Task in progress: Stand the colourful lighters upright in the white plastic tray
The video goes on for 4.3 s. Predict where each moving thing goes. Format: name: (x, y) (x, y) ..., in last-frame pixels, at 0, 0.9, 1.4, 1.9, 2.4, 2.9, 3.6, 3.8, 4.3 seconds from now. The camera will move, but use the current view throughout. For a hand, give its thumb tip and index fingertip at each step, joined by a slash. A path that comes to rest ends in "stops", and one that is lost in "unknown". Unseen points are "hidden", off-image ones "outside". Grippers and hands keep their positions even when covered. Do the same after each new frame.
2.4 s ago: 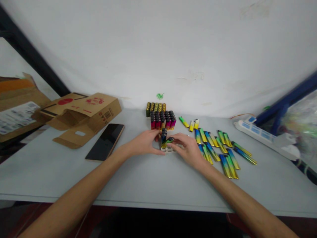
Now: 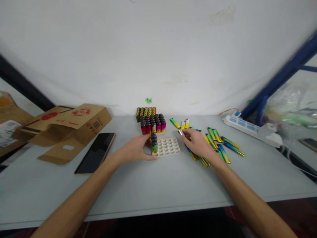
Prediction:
silver and gold lighter: (182, 134) (184, 129) (188, 130) (175, 138) (160, 147) (155, 148) (157, 151) stops
blue and gold lighter: (184, 136) (184, 136) (184, 136) (184, 136) (184, 136) (184, 136) (185, 135) (185, 135) (184, 126)
right hand: (181, 135)/(181, 137) (182, 127)/(190, 141) (181, 129)/(190, 141) unknown

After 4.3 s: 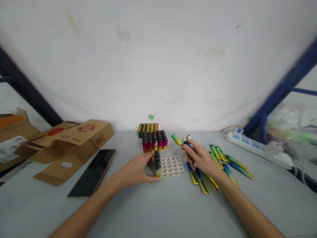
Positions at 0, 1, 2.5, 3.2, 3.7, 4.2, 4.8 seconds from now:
blue and gold lighter: (187, 145) (196, 149) (165, 158) stops
right hand: (184, 146)/(184, 151) (191, 142)/(194, 154) (170, 160)/(168, 156) (186, 147)/(188, 154) (183, 148)/(183, 145) (185, 146)/(183, 150) unknown

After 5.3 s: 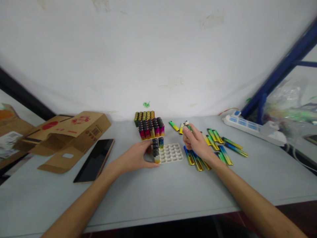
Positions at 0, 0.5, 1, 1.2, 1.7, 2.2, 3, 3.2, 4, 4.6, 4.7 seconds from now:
green and gold lighter: (189, 129) (167, 146) (163, 145) stops
silver and gold lighter: (186, 124) (186, 124) (186, 124) (186, 124) (186, 124) (186, 124) (187, 130) (187, 126) (184, 135) stops
right hand: (183, 128)/(184, 134) (165, 146)/(165, 143) (161, 148)/(159, 147) (161, 147)/(159, 144) (164, 148)/(165, 146) (188, 133)/(184, 128) (188, 131)/(186, 125) (185, 128)/(185, 124) (177, 133)/(185, 145) (179, 131)/(183, 141) unknown

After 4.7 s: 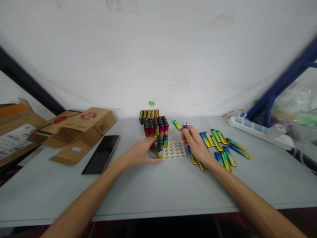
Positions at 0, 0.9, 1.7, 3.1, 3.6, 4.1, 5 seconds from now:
silver and gold lighter: (188, 133) (170, 146) (166, 145) stops
silver and gold lighter: (185, 124) (185, 124) (185, 124) (188, 132) (183, 132) (190, 133) (184, 134)

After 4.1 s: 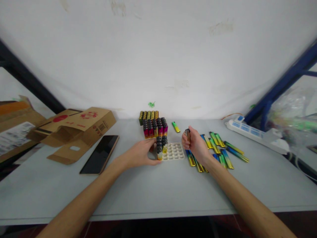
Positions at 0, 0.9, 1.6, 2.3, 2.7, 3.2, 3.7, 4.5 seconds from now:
silver and gold lighter: (188, 135) (183, 136) (170, 146) (168, 151) (165, 151) stops
green and gold lighter: (176, 127) (176, 127) (176, 127) (176, 127) (176, 127) (176, 127) (179, 135) (185, 135)
right hand: (187, 126)/(188, 141) (183, 129)/(175, 136) (169, 147)/(170, 143) (168, 154)/(167, 149) (164, 152)/(167, 149) (176, 138)/(173, 135) (179, 136)/(179, 136) (185, 129)/(181, 137)

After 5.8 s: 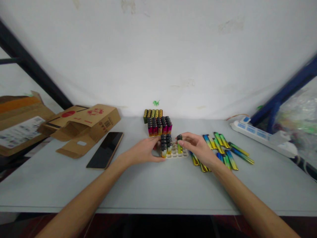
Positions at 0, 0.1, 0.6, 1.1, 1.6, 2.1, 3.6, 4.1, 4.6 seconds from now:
green and gold lighter: (180, 144) (176, 146) (171, 151) (172, 152) (169, 152) stops
blue and gold lighter: (207, 140) (207, 140) (207, 140) (207, 140) (207, 140) hidden (201, 135) (201, 135) (182, 140)
right hand: (178, 142)/(177, 141) (177, 144)/(177, 142) (172, 153)/(172, 148) (172, 154)/(172, 150) (181, 140)/(183, 142) (202, 136)/(203, 133) (191, 130)/(201, 143) (192, 131)/(198, 141) (180, 141)/(177, 137)

